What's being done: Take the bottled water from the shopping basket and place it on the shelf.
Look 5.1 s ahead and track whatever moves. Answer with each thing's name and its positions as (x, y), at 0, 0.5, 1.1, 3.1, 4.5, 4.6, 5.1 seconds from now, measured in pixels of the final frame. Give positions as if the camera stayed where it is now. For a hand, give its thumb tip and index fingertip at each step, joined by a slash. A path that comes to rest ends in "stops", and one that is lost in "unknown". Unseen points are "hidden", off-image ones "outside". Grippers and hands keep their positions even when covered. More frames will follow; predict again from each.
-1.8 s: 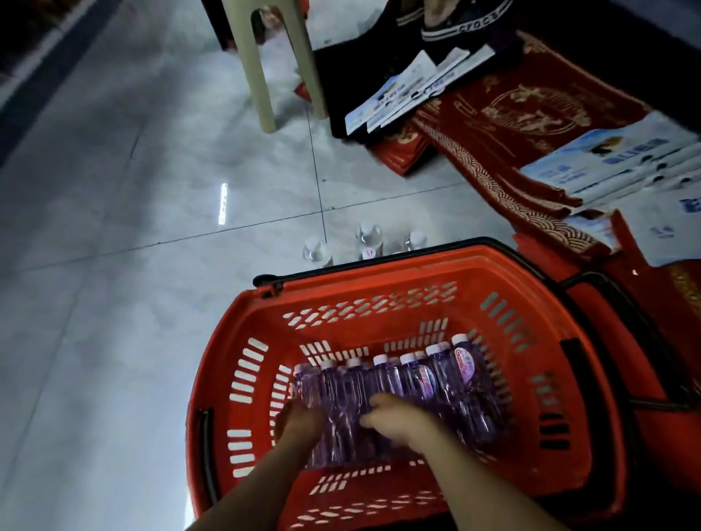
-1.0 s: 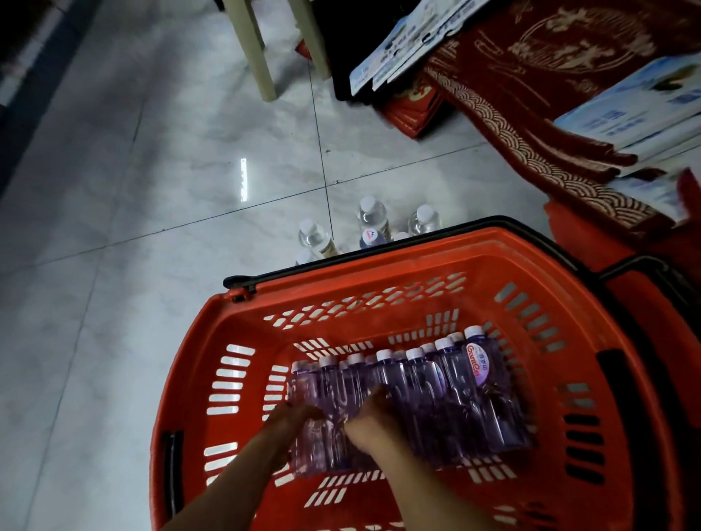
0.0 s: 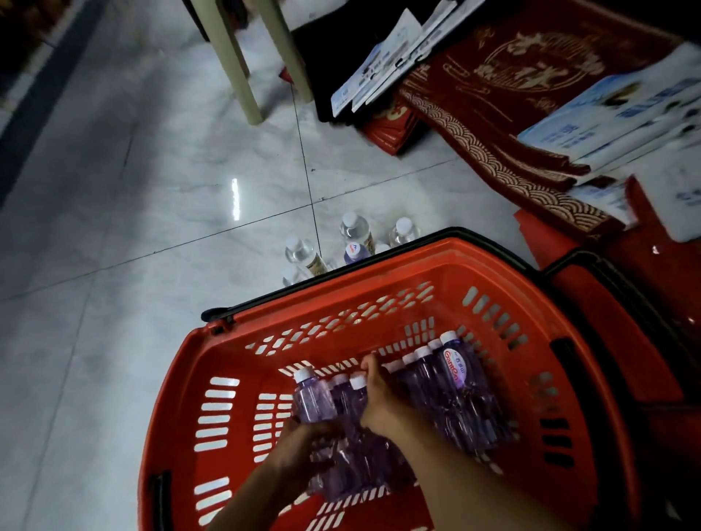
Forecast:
purple water bottle with white cap: (368, 427) (415, 386) hidden hidden hidden hidden hidden
left hand: (343, 437)/(346, 425) (317, 405)/(352, 400) unknown
right hand: (369, 420)/(360, 365) (396, 345)/(397, 298) unknown

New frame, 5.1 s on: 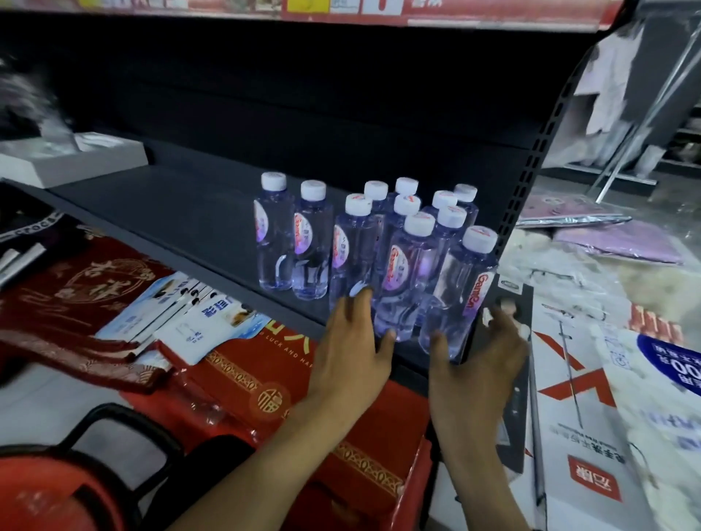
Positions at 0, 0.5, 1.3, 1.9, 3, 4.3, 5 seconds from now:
purple water bottle with white cap: hidden hidden outside outside outside (280, 255) (285, 252)
purple water bottle with white cap: hidden hidden outside outside outside (324, 261) (322, 260)
left hand: (394, 325)/(372, 283) (54, 419)/(50, 370) outside outside outside (285, 279)/(275, 246) (283, 276)/(268, 242)
right hand: (435, 330)/(488, 303) (159, 373)/(148, 343) outside outside outside (292, 291)/(345, 259) (296, 295)/(346, 260)

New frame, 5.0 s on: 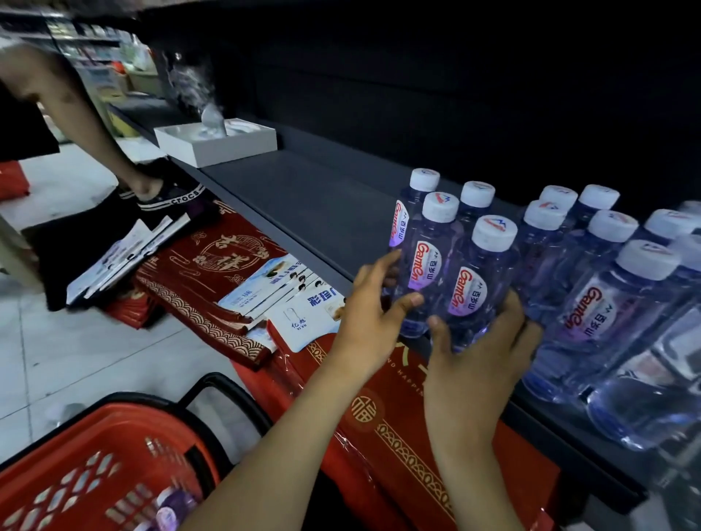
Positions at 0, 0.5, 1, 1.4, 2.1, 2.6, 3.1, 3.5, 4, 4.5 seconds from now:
purple water bottle with white cap: (427, 266) (434, 257) (428, 246) stops
purple water bottle with white cap: (476, 285) (478, 276) (473, 267) stops
left hand: (417, 292)/(405, 249) (423, 280)/(410, 260) (415, 277)/(409, 255) (393, 291)/(390, 257) outside outside outside outside outside outside
right hand: (431, 319)/(504, 288) (444, 324)/(500, 288) (444, 311)/(497, 272) (426, 341)/(451, 296) (41, 470)/(57, 424) outside outside outside outside outside

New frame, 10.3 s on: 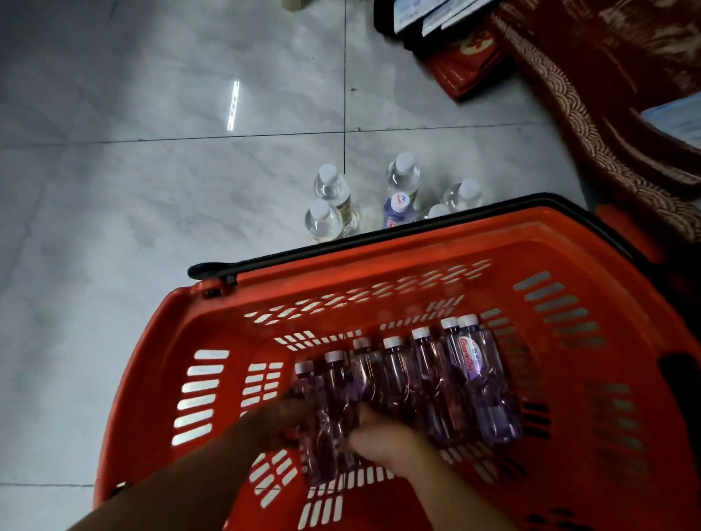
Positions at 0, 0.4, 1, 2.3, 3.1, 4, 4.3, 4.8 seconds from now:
purple water bottle with white cap: (313, 424) (323, 433) (355, 431) hidden hidden hidden hidden hidden
purple water bottle with white cap: (344, 411) (346, 407) (398, 415) hidden hidden hidden hidden hidden
left hand: (318, 425)/(326, 411) (322, 433)/(332, 409) (364, 435)/(381, 415) unknown
right hand: (343, 443)/(348, 415) (345, 461)/(343, 433) (393, 448)/(391, 436) unknown

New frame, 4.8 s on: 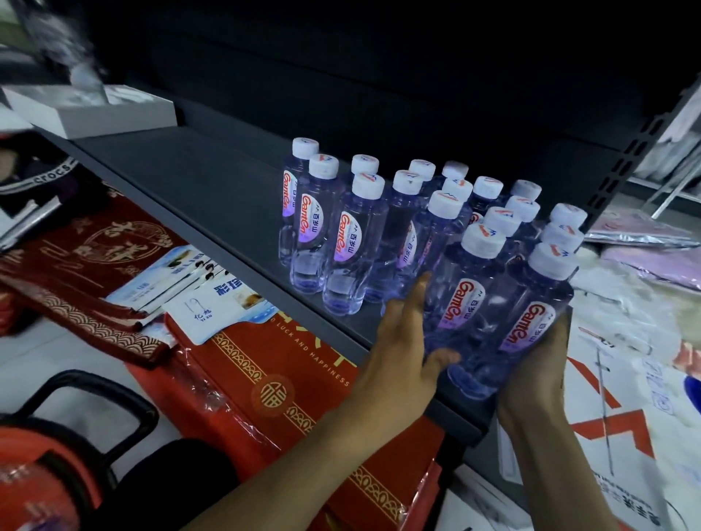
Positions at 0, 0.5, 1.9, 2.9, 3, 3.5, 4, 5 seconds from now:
purple water bottle with white cap: (515, 321) (514, 322) hidden hidden hidden hidden (502, 329) (502, 329)
purple water bottle with white cap: hidden hidden outside outside outside outside outside (320, 254)
purple water bottle with white cap: outside outside outside outside outside outside (121, 276) (376, 271)
left hand: (457, 348)/(429, 268) (449, 351)/(415, 282) outside outside outside outside (76, 324)/(27, 256) (342, 281)/(310, 222)
right hand: (551, 304)/(501, 287) (568, 322)/(521, 306) outside outside outside outside (67, 332)/(118, 277) (345, 306)/(394, 255)

